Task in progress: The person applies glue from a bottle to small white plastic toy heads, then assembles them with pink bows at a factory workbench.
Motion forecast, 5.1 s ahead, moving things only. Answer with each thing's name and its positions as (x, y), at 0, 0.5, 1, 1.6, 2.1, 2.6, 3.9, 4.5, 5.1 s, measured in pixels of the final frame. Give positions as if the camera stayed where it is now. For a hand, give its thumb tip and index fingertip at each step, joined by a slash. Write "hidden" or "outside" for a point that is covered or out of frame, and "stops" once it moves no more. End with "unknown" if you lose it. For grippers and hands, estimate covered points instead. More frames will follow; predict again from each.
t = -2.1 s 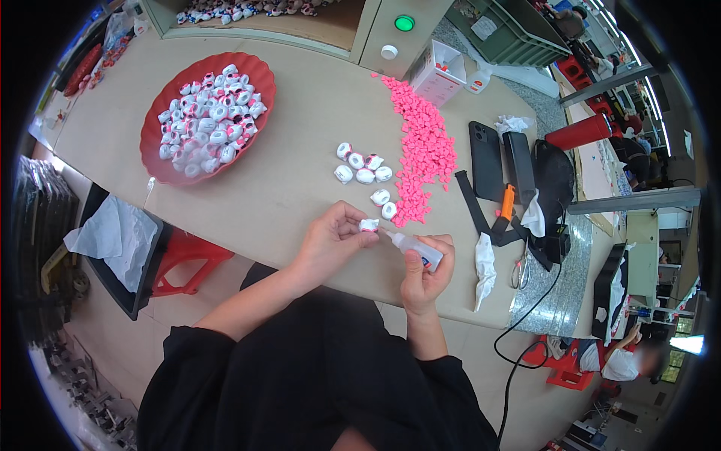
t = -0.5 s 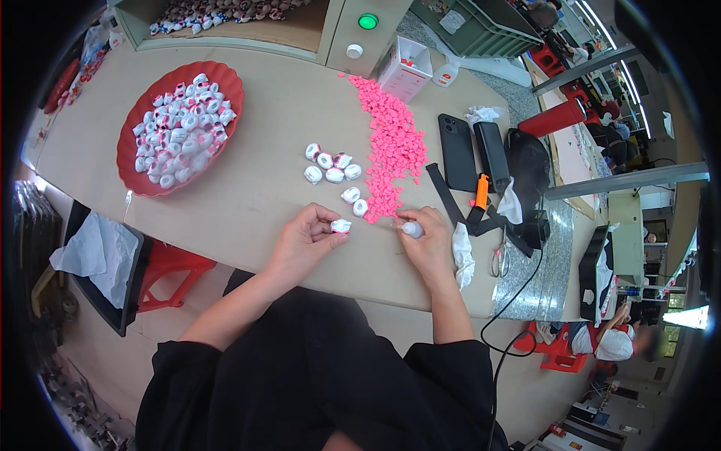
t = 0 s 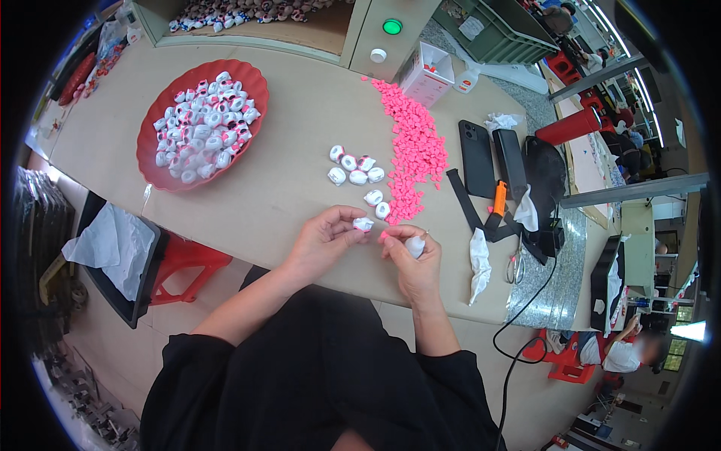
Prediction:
small glue bottle: (415, 246) (402, 239) (397, 246) (385, 259) (387, 253) (414, 234) (400, 239) stops
white plastic toy head: (382, 210) (382, 210) (382, 210) (382, 210) (382, 210) (382, 210) (347, 214) stops
tiny pink bow: (384, 236) (370, 239) (368, 234) (363, 238) (366, 235) hidden hidden hidden hidden
left hand: (363, 235)/(366, 218) (364, 241)/(373, 225) (364, 239)/(370, 226) (361, 239)/(367, 227) (362, 236)/(366, 224) (328, 180)/(329, 158) (351, 226)/(354, 208) stops
right hand: (389, 240)/(391, 232) (374, 242)/(381, 234) (372, 239)/(375, 234) (369, 246)/(374, 239) (370, 241)/(375, 234) (427, 232)/(419, 221) (398, 244)/(406, 233) (396, 244)/(404, 232) unknown

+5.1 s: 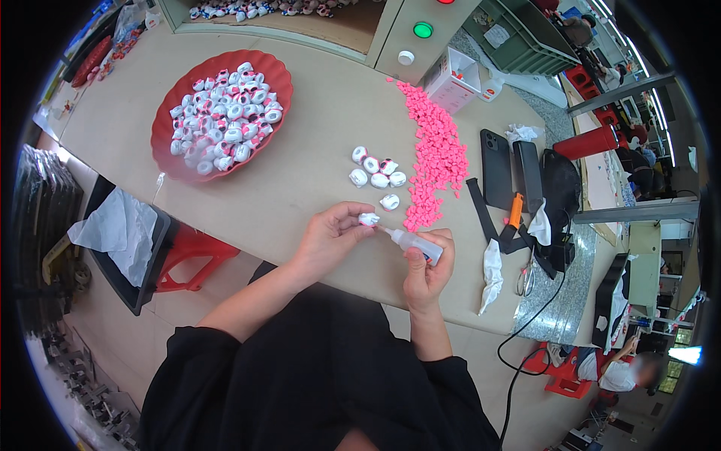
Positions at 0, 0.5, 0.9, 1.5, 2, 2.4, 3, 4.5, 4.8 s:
small glue bottle: (418, 246) (417, 246) (417, 244) (419, 245) (431, 245) (460, 240) (429, 238) (403, 240) (399, 246)
tiny pink bow: hidden hidden hidden hidden hidden hidden (413, 225) (374, 227) (371, 229)

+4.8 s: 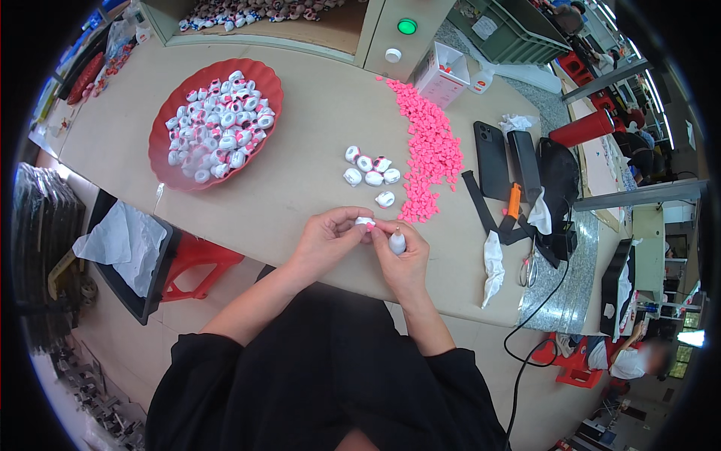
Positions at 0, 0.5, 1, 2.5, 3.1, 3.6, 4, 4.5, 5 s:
small glue bottle: (397, 242) (393, 242) (394, 243) (394, 246) (412, 227) (448, 228) (428, 229) (419, 235) (419, 235)
white plastic toy head: (385, 198) (385, 198) (385, 198) (385, 198) (385, 198) (369, 208) (365, 211) stops
left hand: (364, 229)/(374, 216) (364, 228)/(374, 216) (367, 227)/(373, 219) (370, 229)/(376, 217) (331, 172)/(330, 148) (372, 218)/(374, 205) (366, 224)/(371, 207) stops
right hand: (377, 233)/(377, 225) (378, 232)/(379, 226) (377, 236)/(380, 227) (379, 236)/(381, 225) (418, 227)/(421, 212) (447, 231)/(458, 216) (429, 231)/(432, 223) (416, 239)/(425, 228) (417, 238)/(427, 228)

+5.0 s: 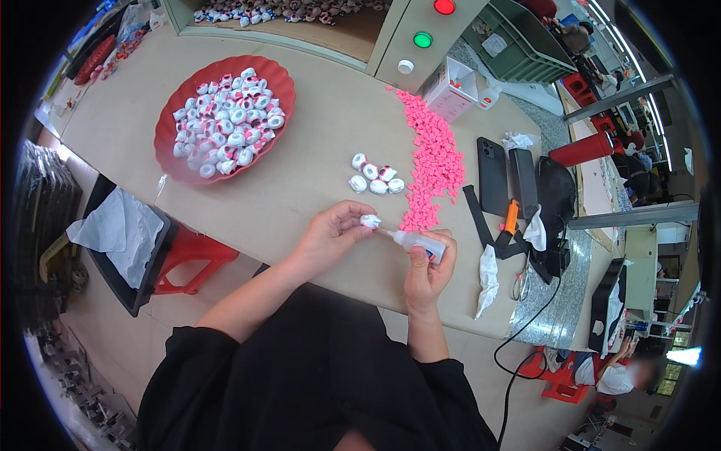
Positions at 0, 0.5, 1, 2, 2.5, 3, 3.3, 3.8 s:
small glue bottle: (420, 245) (420, 244) (419, 244) (419, 245) (419, 246) (433, 246) (467, 248) (447, 252)
right hand: (418, 248)/(427, 238) (417, 249)/(425, 239) (413, 248)/(425, 237) (411, 250)/(425, 239) (414, 248)/(426, 240) (429, 249)/(438, 239) (450, 251)/(471, 240) (433, 247)/(439, 238)

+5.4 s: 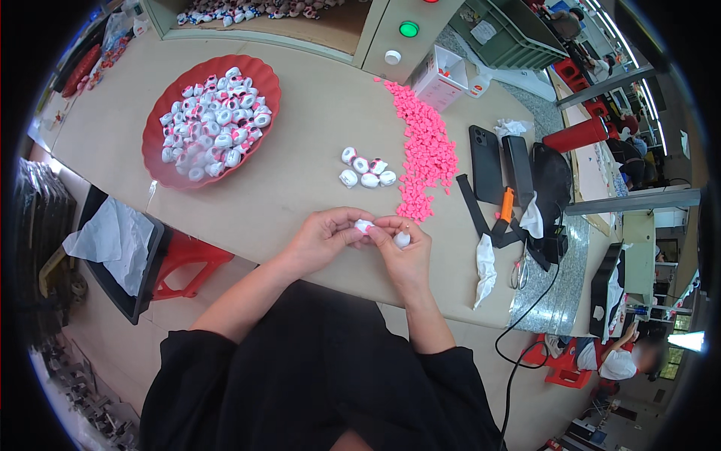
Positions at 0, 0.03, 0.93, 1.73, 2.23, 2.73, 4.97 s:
small glue bottle: (402, 239) (402, 238) (385, 253) (400, 240) (388, 249) (402, 225) (411, 236)
white plastic toy head: (363, 225) (363, 225) (360, 224) (364, 219) (360, 220) (196, 80) (196, 80)
white plastic toy head: (348, 178) (348, 178) (348, 178) (348, 178) (348, 178) (350, 177) (360, 218)
left hand: (364, 232)/(374, 219) (364, 231)/(374, 218) (361, 229)/(371, 220) (364, 221)/(372, 217) (358, 222)/(364, 214) (353, 188)/(353, 169) (361, 231)/(362, 213)
right hand: (371, 232)/(374, 227) (372, 231)/(374, 225) (372, 238)/(374, 229) (377, 229)/(375, 223) (371, 235)/(373, 226) (401, 229)/(405, 212) (402, 241)/(414, 230)

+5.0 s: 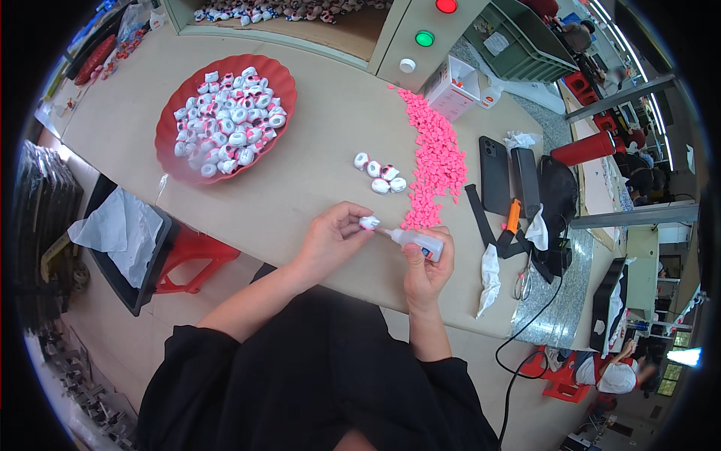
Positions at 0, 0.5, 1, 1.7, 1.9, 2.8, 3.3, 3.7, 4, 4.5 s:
small glue bottle: (418, 242) (415, 246) (418, 246) (452, 238) (451, 241) (431, 246) (410, 245) (406, 243) (403, 248) (392, 254)
tiny pink bow: hidden hidden hidden hidden hidden (398, 237) (378, 237) (374, 234) stops
right hand: (410, 247)/(421, 237) (403, 249)/(419, 238) (406, 248)/(423, 239) (453, 243)/(473, 227) (444, 245)/(454, 230) (406, 238)/(406, 234) (382, 239)/(390, 235) (378, 238)/(384, 231) stops

